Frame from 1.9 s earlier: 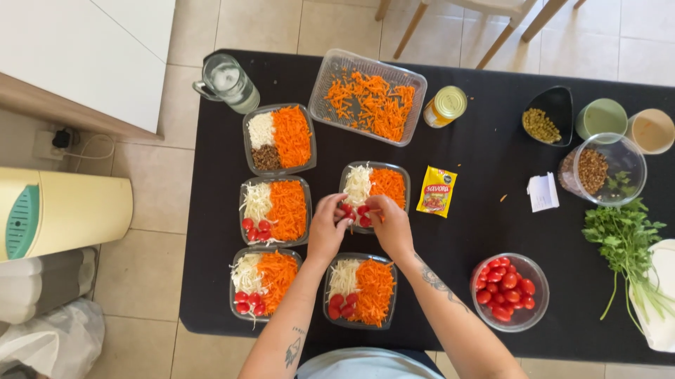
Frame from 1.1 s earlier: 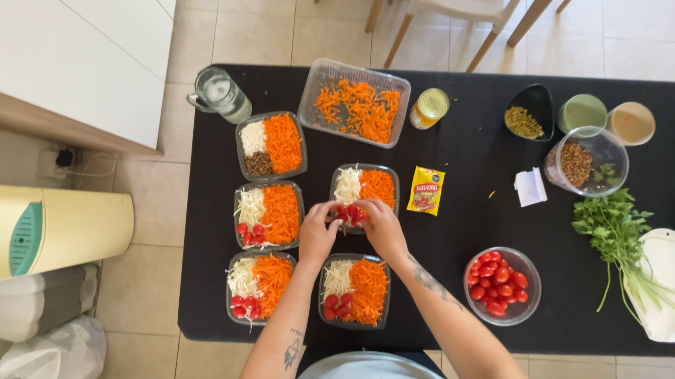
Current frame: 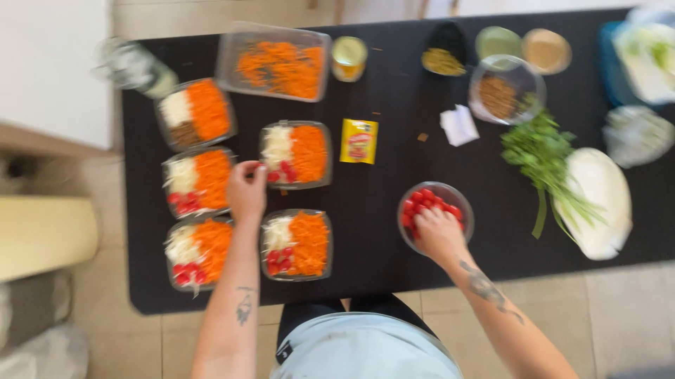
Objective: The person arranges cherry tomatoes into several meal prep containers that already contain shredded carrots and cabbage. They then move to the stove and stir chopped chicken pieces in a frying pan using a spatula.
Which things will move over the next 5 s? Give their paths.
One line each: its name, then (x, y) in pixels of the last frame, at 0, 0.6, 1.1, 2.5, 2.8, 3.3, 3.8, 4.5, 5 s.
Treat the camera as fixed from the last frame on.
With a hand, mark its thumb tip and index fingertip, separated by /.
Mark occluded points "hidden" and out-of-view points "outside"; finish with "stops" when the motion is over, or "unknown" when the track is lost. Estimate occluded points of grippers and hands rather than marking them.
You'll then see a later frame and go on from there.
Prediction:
left hand: (262, 169)/(257, 165) (261, 185)/(259, 179) (282, 198)/(282, 190) (392, 238)/(396, 231) (403, 235)/(407, 222) (408, 227)/(409, 222) (433, 241)/(435, 222) (466, 224)/(455, 225) (462, 243)/(457, 234)
right hand: (422, 240)/(420, 223) (262, 170)/(259, 159) (283, 203)/(276, 188) (431, 222)/(437, 217) (423, 198)/(432, 198) (425, 222)/(423, 209) (470, 229)/(473, 208) (468, 243)/(475, 238) (471, 247)/(476, 243)

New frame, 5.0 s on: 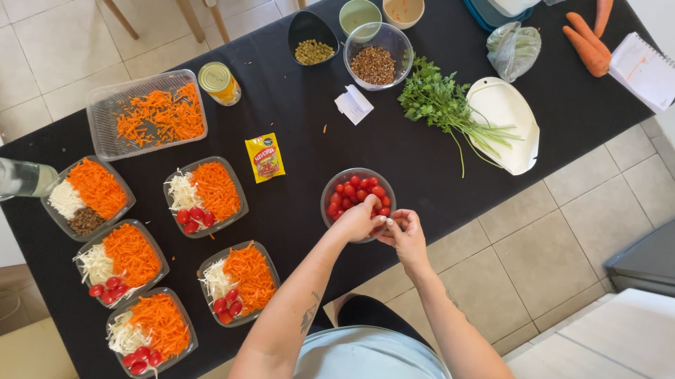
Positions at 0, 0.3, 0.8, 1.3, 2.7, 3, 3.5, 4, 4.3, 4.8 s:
red cherry tomato: hidden (384, 213) (392, 210) (276, 237) (67, 206) (65, 195) (33, 183) (44, 195) (39, 196) (15, 185)
red cherry tomato: hidden hidden (361, 207) (248, 238) hidden hidden outside (6, 239) outside (5, 210)
red cherry tomato: hidden hidden hidden (252, 255) hidden (9, 246) outside outside outside outside
left hand: (384, 216)/(379, 208) (375, 209)/(379, 206) (356, 202)/(365, 199) (242, 244)/(246, 221) (33, 229)/(45, 232) (18, 232)/(24, 232) outside (12, 243)/(3, 235) (0, 241)/outside (13, 216)/outside
right hand: (388, 218)/(394, 212) (383, 219)/(385, 206) (401, 212)/(395, 200) (281, 246)/(277, 224) (68, 206)/(84, 199) (70, 198)/(77, 188) (43, 190)/(42, 176) (57, 203)/(51, 192) (45, 197)/(52, 185) (29, 189)/(19, 181)

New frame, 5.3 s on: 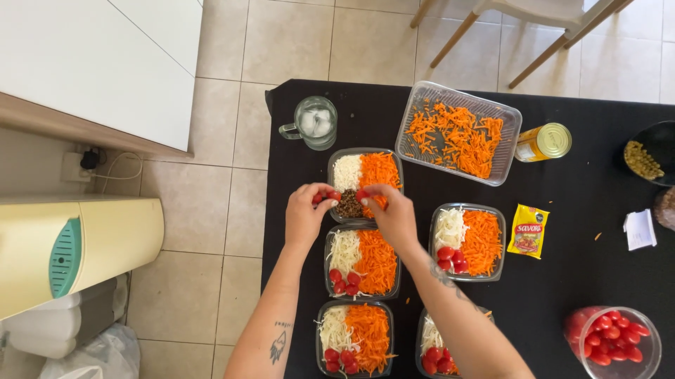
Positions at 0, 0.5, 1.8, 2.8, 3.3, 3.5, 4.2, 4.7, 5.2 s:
red cherry tomato: (362, 196) (354, 207) (351, 163) (360, 194) (358, 211) (358, 211) (358, 211) (364, 217) (362, 215)
red cherry tomato: (334, 196) (340, 210) (342, 176) (348, 178) (345, 180) (345, 205) (351, 212) stops
red cherry tomato: (317, 198) (327, 210) (319, 165) hidden hidden hidden (350, 192) (343, 202) (345, 200)
red cherry tomato: hidden hidden (366, 180) (376, 196) (381, 204) (367, 195) (363, 204) hidden hidden
left hand: (337, 203)/(332, 192) (340, 217)/(339, 206) (318, 177)/(320, 155) (338, 179)/(339, 174) (335, 181)/(337, 177) (334, 203)/(337, 199) (353, 199)/(353, 191) (348, 200)/(346, 194) (342, 208)/(345, 196)
right hand: (363, 201)/(363, 191) (354, 214)/(357, 200) (363, 187)/(364, 173) (365, 200)/(359, 187) (375, 208)/(376, 194) (361, 199)/(365, 189) (370, 209)/(364, 200) (355, 220)/(356, 205) (357, 218)/(358, 207)

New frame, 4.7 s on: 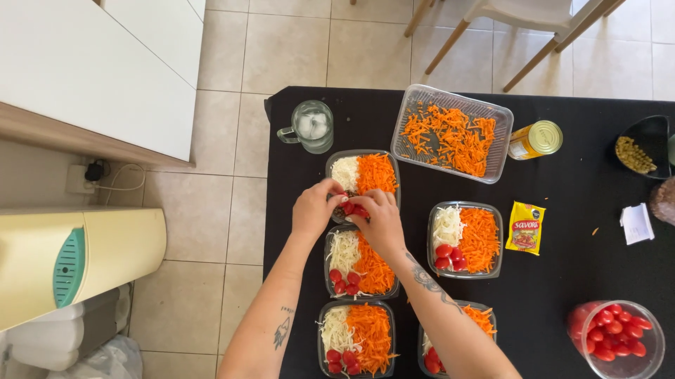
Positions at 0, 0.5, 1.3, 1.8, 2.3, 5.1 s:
red cherry tomato: (340, 200) (342, 198) (344, 200) hidden hidden (357, 222)
red cherry tomato: hidden hidden (358, 202) (360, 201) (361, 200) (369, 215)
left hand: (345, 198)/(342, 192) (339, 206)/(342, 194) (341, 216)/(343, 196) (323, 183)/(346, 182) (352, 203)/(354, 196) outside
right hand: (352, 218)/(353, 202) (354, 216)/(354, 205) (364, 217)/(366, 198) (349, 225)/(350, 202) (366, 205)/(366, 194) outside

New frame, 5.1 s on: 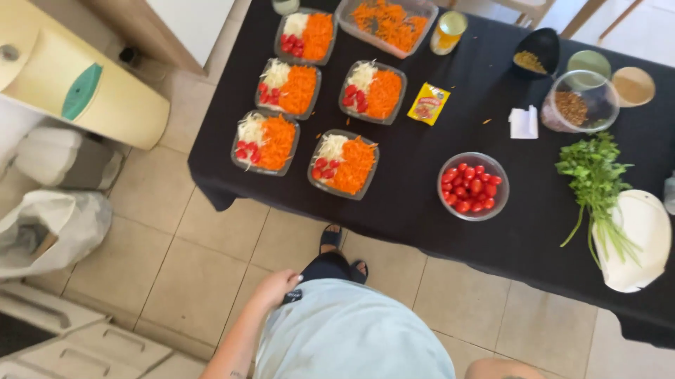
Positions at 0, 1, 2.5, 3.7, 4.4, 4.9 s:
red cherry tomato: hidden hidden hidden hidden (488, 175) (370, 150)
left hand: (299, 275)/(297, 276) (308, 169)/(311, 166) (319, 159)/(321, 154) (317, 154)/(318, 148) (333, 159)/(329, 150) (328, 175)/(318, 158)
right hand: outside (471, 185)/(481, 172) (467, 175)/(475, 163) (460, 186)/(465, 178) (474, 176)/(480, 171) (366, 162)/(370, 143)

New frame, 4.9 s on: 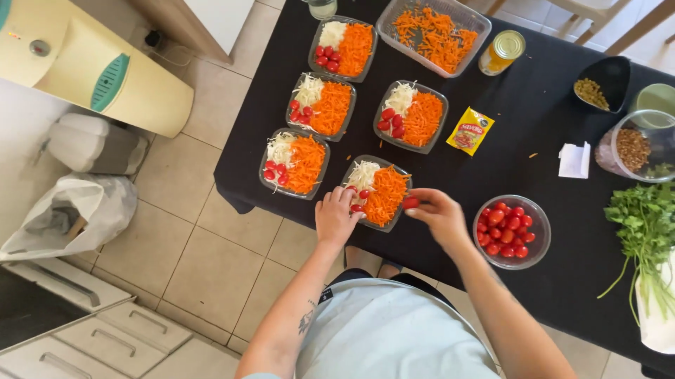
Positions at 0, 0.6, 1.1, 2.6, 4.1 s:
red cherry tomato: (411, 202) (408, 199) (530, 240) hidden hidden
left hand: (362, 215)/(354, 197) (366, 200)/(362, 190) (364, 212)/(369, 189) (355, 216)/(351, 232) outside
right hand: (407, 215)/(412, 193) (407, 208)/(411, 192) (521, 245)/(524, 232) (557, 260)/(558, 269) unknown

